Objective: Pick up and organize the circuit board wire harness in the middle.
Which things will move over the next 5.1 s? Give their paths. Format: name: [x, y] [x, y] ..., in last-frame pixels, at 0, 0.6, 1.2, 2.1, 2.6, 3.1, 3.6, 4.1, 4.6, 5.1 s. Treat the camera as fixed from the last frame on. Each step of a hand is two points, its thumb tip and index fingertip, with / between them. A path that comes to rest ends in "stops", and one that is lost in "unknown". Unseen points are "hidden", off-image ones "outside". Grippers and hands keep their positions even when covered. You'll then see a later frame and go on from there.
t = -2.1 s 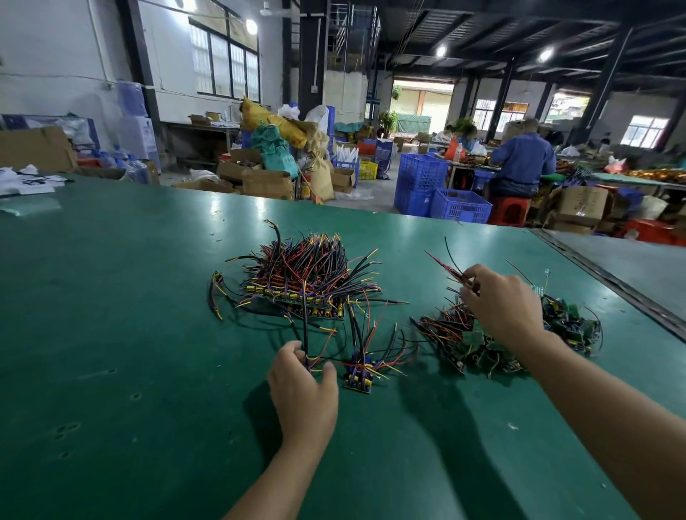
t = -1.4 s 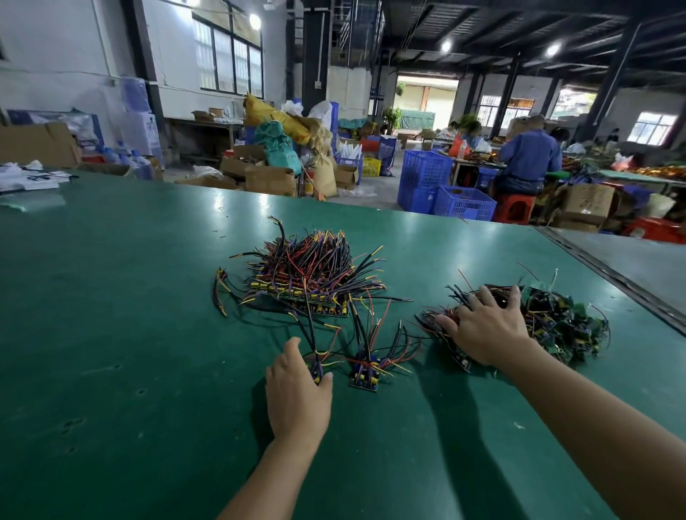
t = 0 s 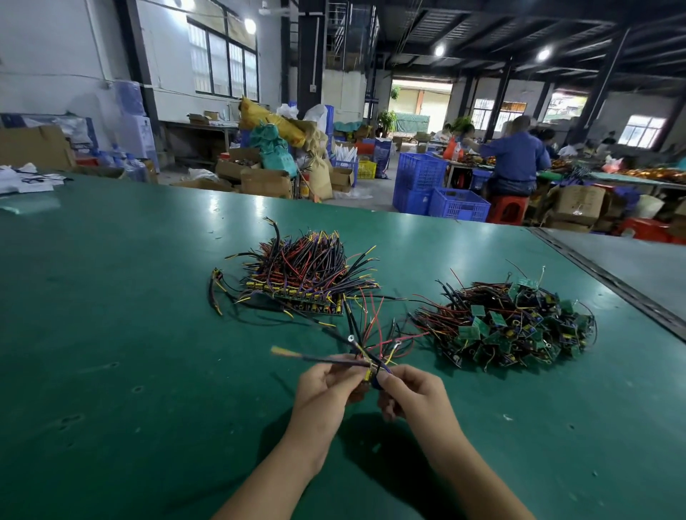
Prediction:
pair of wired circuit boards: [372, 372] [373, 375] [373, 375] [350, 396] [354, 392] [354, 389] [341, 392] [344, 391] [378, 395] [377, 387]
left hand: [364, 371]/[367, 367] [367, 378]/[374, 377] [366, 377]/[370, 374] [342, 392]/[349, 360] [360, 374]/[355, 366] [356, 367]/[368, 371] [355, 368]/[342, 370] [341, 350]/[337, 356] [401, 406]/[379, 362] [400, 380]/[377, 388]
right hand: [378, 374]/[377, 391] [380, 378]/[374, 377] [383, 373]/[378, 374] [399, 386]/[391, 369] [407, 380]/[397, 355] [392, 366]/[380, 369] [381, 382]/[380, 366] [372, 367]/[366, 370] [386, 359]/[381, 367] [379, 385]/[387, 367]

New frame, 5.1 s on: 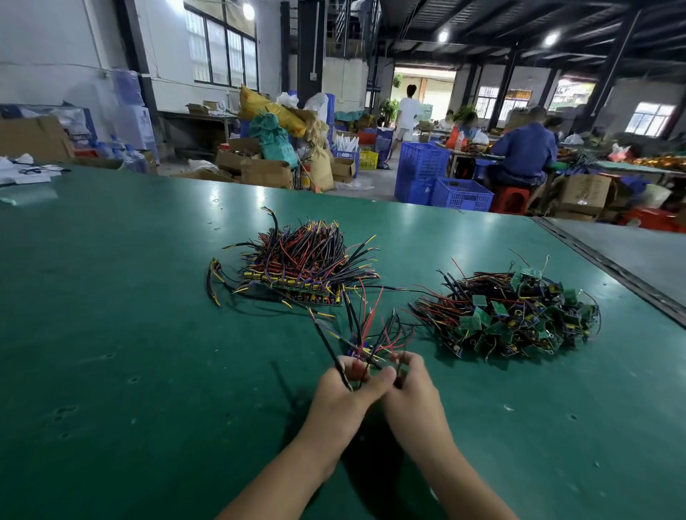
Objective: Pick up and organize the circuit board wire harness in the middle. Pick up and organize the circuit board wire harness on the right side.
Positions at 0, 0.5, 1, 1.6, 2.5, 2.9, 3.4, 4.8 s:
pair of wired circuit boards: [375, 377] [357, 391] [352, 388] [342, 385] [471, 295] hidden hidden hidden
blue and yellow circuit board harness: [363, 351] [363, 351] [363, 351] [363, 351] [363, 351] [334, 330] [321, 301] [338, 301]
left hand: [398, 370]/[375, 378] [364, 353]/[373, 358] [330, 331]/[355, 351] [303, 320]/[300, 357] [374, 360]/[338, 338] [362, 348]/[346, 355] [341, 330]/[344, 338] [349, 338]/[347, 331]
right hand: [378, 375]/[386, 357] [347, 402]/[332, 357] [335, 395]/[345, 351] [335, 398]/[309, 373] [427, 304]/[476, 324] [388, 296]/[403, 284] [378, 333]/[358, 336] [377, 360]/[362, 331]

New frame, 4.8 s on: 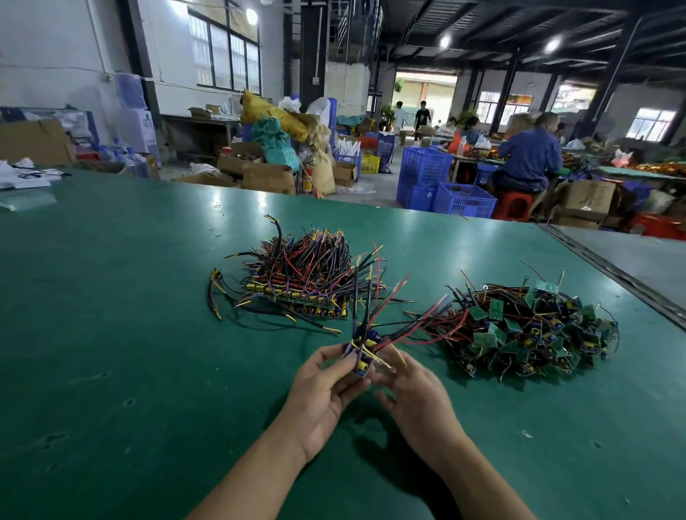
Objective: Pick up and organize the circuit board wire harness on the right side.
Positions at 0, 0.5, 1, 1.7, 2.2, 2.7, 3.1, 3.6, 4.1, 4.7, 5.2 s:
blue and yellow circuit board harness: [363, 350] [375, 362] [347, 359] [361, 360] [348, 362] [334, 359] [368, 370] [348, 360] [383, 393] [375, 404] [361, 406]
left hand: [358, 360]/[355, 350] [364, 362]/[369, 363] [338, 345]/[346, 351] [351, 351]/[352, 365] [334, 342]/[339, 358] [316, 339]/[323, 343] [344, 348]/[354, 353] [323, 345]/[335, 347] [357, 356]/[368, 378] [341, 348]/[358, 387] [342, 350]/[349, 377]
right hand: [389, 383]/[372, 351] [385, 360]/[371, 367] [370, 363]/[385, 356] [362, 368]/[373, 374] [366, 387]/[355, 381] [359, 376]/[372, 351] [369, 380]/[345, 364] [348, 407]/[337, 398] [368, 368]/[366, 400] [358, 374]/[370, 416] [356, 364]/[343, 411]

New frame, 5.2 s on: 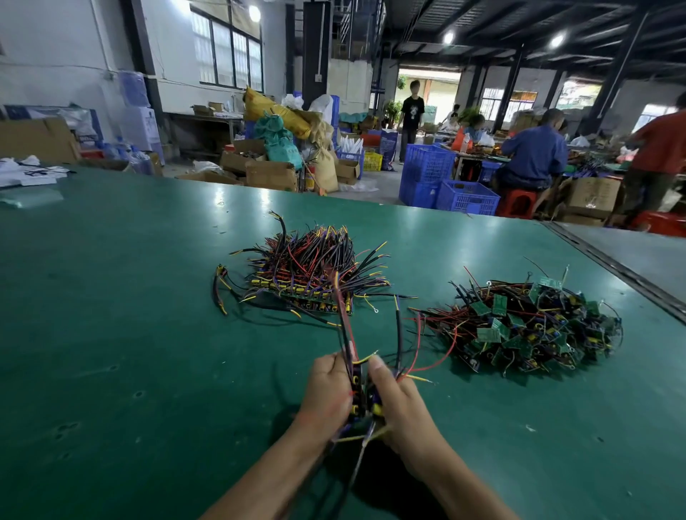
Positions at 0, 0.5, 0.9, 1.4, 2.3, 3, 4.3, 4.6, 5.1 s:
blue and yellow circuit board harness: [372, 391] [391, 389] [397, 367] [380, 379] [367, 382] [356, 383] [400, 361] [420, 349] [437, 349]
blue and yellow circuit board harness: [356, 388] [333, 381] [319, 387] [343, 435] stops
left hand: [347, 344]/[354, 371] [321, 340]/[329, 367] [313, 335]/[309, 350] [371, 353]/[373, 350] [364, 340]/[347, 380] [363, 347]/[346, 383] [330, 326]/[346, 364] [332, 331]/[357, 360] [334, 337]/[363, 360]
right hand: [361, 358]/[348, 404] [401, 353]/[377, 405] [388, 368]/[388, 380] [372, 380]/[373, 377] [369, 379]/[398, 444] [357, 382]/[366, 439] [398, 351]/[368, 353] [418, 344]/[417, 331] [431, 359]/[426, 340]

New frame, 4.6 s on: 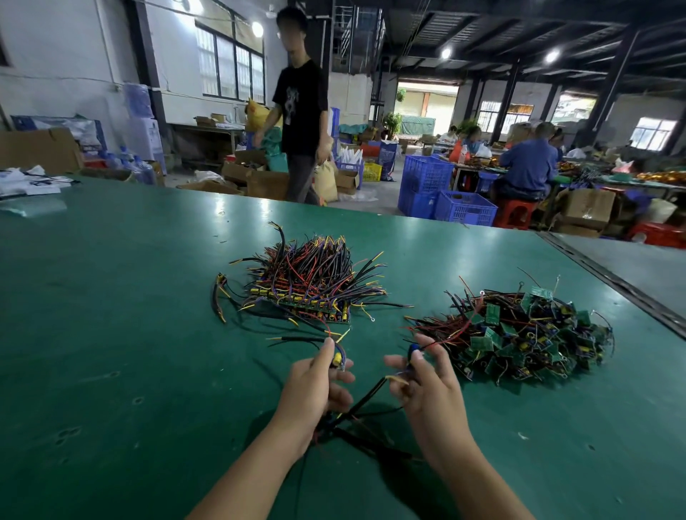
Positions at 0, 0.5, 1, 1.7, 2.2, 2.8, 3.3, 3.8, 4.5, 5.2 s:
blue and yellow circuit board harness: [414, 357] [431, 358] [416, 383] [413, 394] [397, 381] [381, 382] [398, 396] [392, 406] [380, 399] [361, 394]
left hand: [329, 339]/[352, 368] [330, 345]/[358, 367] [323, 341]/[352, 357] [317, 334]/[350, 343] [346, 354]/[367, 369] [367, 364]/[354, 398] [377, 375]/[373, 398] [383, 379]/[384, 373] [413, 414]/[398, 363] [334, 340]/[340, 342]
right hand: [412, 352]/[411, 339] [425, 367]/[419, 349] [391, 397]/[389, 370] [388, 391]/[395, 385] [378, 384]/[379, 354] [392, 370]/[374, 357] [387, 380]/[387, 357] [361, 379]/[360, 375] [363, 410]/[345, 407] [356, 396]/[358, 376]

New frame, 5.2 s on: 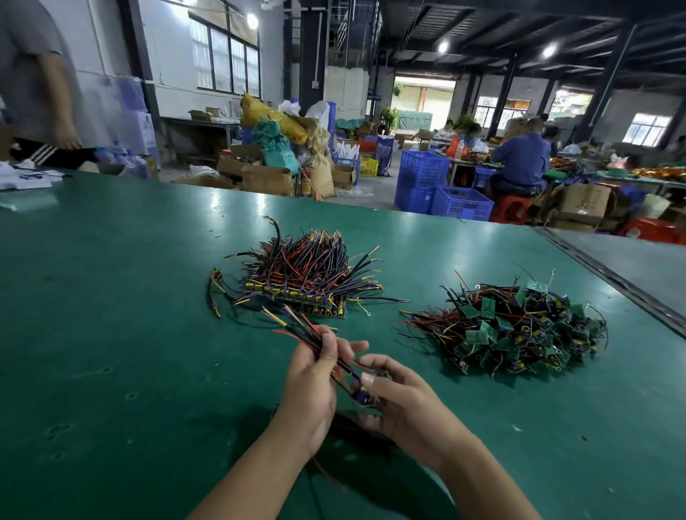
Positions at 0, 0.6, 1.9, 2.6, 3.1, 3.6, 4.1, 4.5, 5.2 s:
blue and yellow circuit board harness: [356, 386] [362, 379] [471, 310] hidden hidden hidden hidden hidden hidden
blue and yellow circuit board harness: [323, 413] [323, 413] [323, 413] [294, 415] [310, 373] [334, 367] [363, 387] [358, 400] [350, 404]
left hand: [329, 333]/[335, 335] [323, 330]/[341, 332] [339, 377]/[312, 358] [312, 427]/[290, 408] [320, 374]/[311, 381] [346, 381]/[347, 393] [371, 405]/[367, 412] [373, 417]/[370, 409] [366, 420]/[370, 417]
right hand: [351, 389]/[353, 369] [336, 395]/[356, 376] [454, 312]/[470, 304] [400, 364]/[405, 350] [406, 366]/[408, 378] [394, 385]/[382, 376] [372, 398]/[368, 393] [371, 389]/[379, 396] [368, 394]/[373, 403]

